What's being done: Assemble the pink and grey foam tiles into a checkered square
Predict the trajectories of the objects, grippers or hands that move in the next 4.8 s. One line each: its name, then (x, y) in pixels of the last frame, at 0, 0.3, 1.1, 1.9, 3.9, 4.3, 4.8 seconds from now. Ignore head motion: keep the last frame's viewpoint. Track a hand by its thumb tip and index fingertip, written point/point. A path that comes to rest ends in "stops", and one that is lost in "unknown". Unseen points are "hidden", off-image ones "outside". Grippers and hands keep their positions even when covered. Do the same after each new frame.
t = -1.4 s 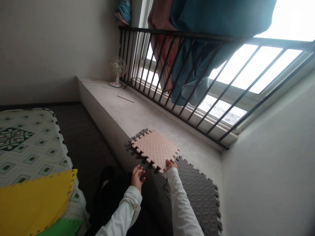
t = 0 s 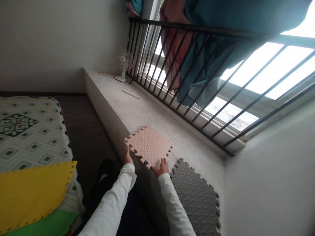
pink foam tile: (149, 146) (149, 146) (150, 145) (150, 147) (146, 155) (145, 155) (145, 157)
grey foam tile: (195, 199) (195, 199) (195, 199) (195, 199) (195, 199) (195, 199) (151, 144)
right hand: (153, 168)/(161, 158) (155, 169)/(162, 160) (156, 171)/(160, 162) (156, 173)/(160, 167) (140, 170)/(138, 169) (167, 171)/(169, 170) (164, 163)/(167, 163)

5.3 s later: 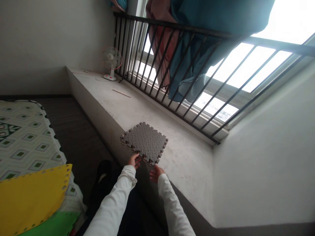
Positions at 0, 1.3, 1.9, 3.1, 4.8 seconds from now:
pink foam tile: hidden (134, 127) (134, 127) (134, 127) (164, 156)
grey foam tile: (145, 142) (146, 131) (180, 175) (190, 176) (197, 182)
left hand: (138, 154)/(138, 155) (135, 151)/(132, 149) (140, 155)/(138, 152) (143, 151)/(144, 147) (179, 185)/(186, 182)
right hand: (154, 162)/(154, 166) (155, 146)/(155, 148) (198, 205)/(199, 209) (192, 185)/(199, 180) (192, 185)/(195, 177)

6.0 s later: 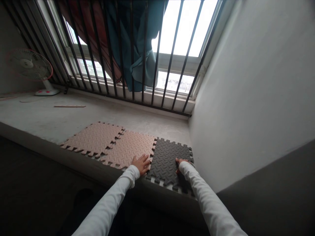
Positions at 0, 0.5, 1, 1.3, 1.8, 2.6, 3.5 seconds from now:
left hand: (148, 169)/(150, 164) (145, 169)/(147, 164) (145, 167)/(148, 165) (145, 167)/(148, 165) (145, 167)/(149, 164) (149, 168)/(151, 160) (152, 149)/(155, 147)

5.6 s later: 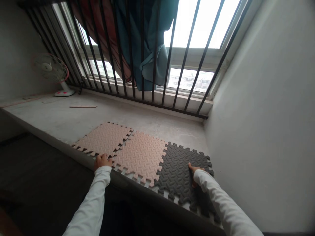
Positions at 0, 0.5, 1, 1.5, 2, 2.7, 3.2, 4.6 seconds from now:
pink foam tile: (104, 139) (101, 139) (171, 148) (176, 143) (185, 139) stops
left hand: (110, 158)/(107, 155) (111, 152)/(109, 152) (163, 175)/(157, 160) (148, 170)/(141, 160) stops

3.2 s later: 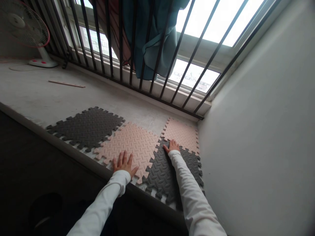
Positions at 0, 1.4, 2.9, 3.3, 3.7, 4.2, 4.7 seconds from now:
grey foam tile: (87, 127) (87, 127) (88, 126) (88, 126) (118, 113) (149, 122) (149, 121)
right hand: (164, 145)/(171, 140) (164, 146)/(168, 142) (108, 139)/(109, 138) (105, 137)/(107, 135) (135, 119)/(137, 117) (165, 131)/(165, 131) (163, 131)/(162, 131)

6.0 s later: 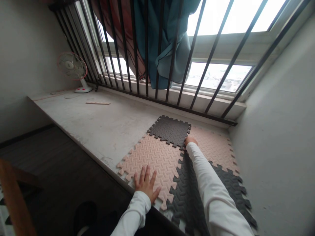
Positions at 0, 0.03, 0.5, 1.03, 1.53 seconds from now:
right hand: (185, 142)/(184, 140) (185, 142)/(184, 140) (185, 148)/(184, 147) (180, 149)/(176, 147) (174, 146)/(173, 146)

